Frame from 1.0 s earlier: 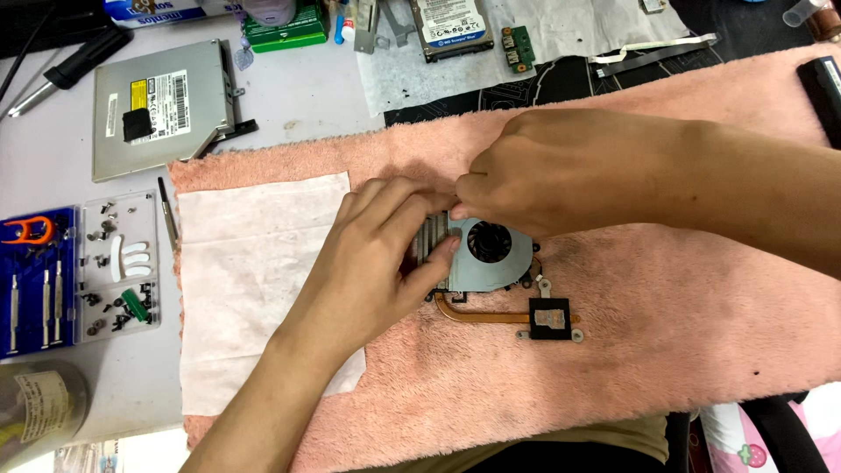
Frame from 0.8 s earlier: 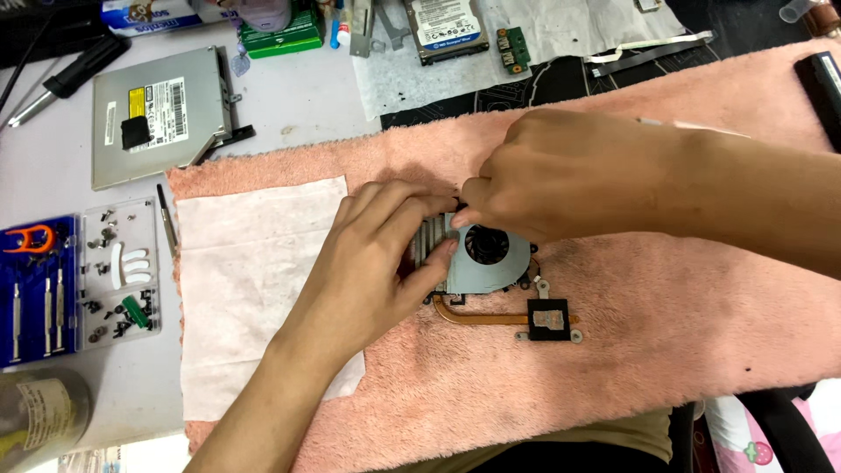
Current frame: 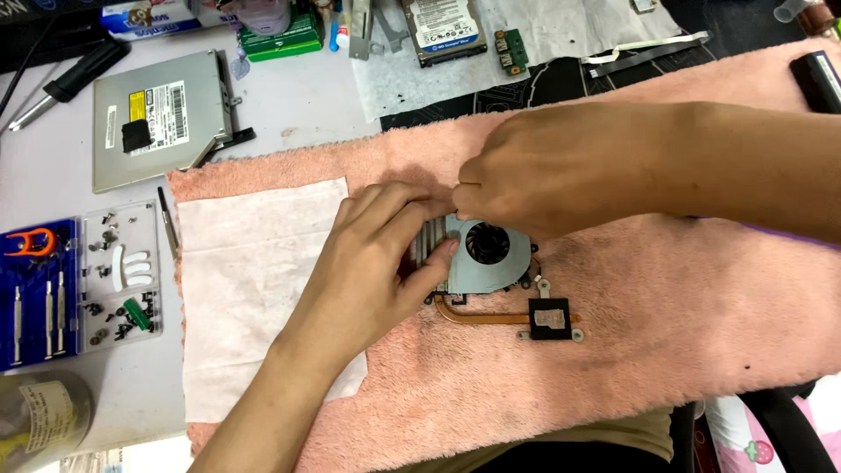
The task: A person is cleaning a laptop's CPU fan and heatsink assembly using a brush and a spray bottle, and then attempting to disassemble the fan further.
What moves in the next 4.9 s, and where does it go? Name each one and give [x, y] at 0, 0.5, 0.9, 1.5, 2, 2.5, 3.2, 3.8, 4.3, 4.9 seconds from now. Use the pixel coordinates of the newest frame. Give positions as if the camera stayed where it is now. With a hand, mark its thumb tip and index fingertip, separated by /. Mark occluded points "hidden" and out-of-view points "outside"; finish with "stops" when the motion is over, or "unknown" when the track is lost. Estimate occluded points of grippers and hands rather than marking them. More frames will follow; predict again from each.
left hand: [455, 246]/[455, 204] [459, 246]/[445, 208] [459, 246]/[457, 215] [456, 244]/[452, 205] [454, 247]/[440, 223] [453, 245]/[448, 211] [455, 243]/[453, 209] [455, 244]/[454, 197] [452, 241]/[447, 209] [454, 244]/[446, 205]
right hand: [506, 198]/[509, 207] [463, 194]/[527, 223] [504, 176]/[506, 185] [491, 192]/[518, 217] [476, 182]/[472, 199] [482, 205]/[505, 225] [516, 176]/[522, 206] [497, 164]/[487, 177] [498, 185]/[480, 203] [468, 211]/[507, 185]

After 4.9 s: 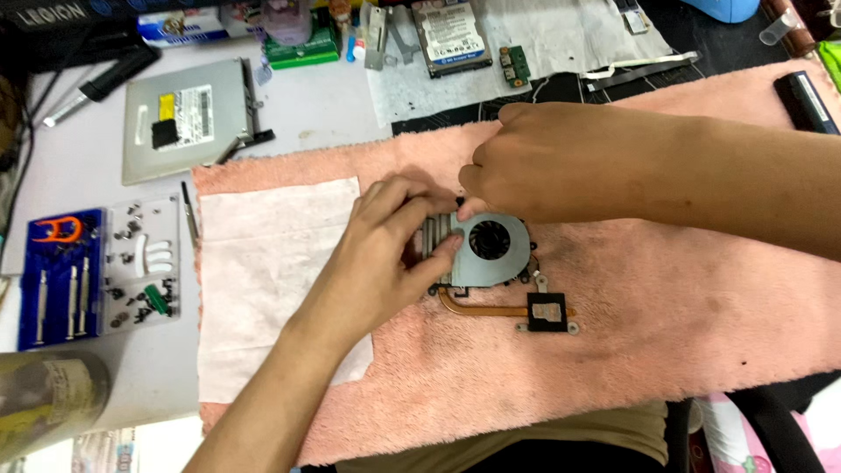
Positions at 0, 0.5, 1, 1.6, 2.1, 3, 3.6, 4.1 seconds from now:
right hand: [474, 214]/[511, 190] [505, 206]/[510, 210] [467, 217]/[512, 205] [480, 204]/[496, 180] [515, 161]/[515, 196] [519, 183]/[505, 204] [467, 188]/[517, 207] [587, 108]/[568, 118]

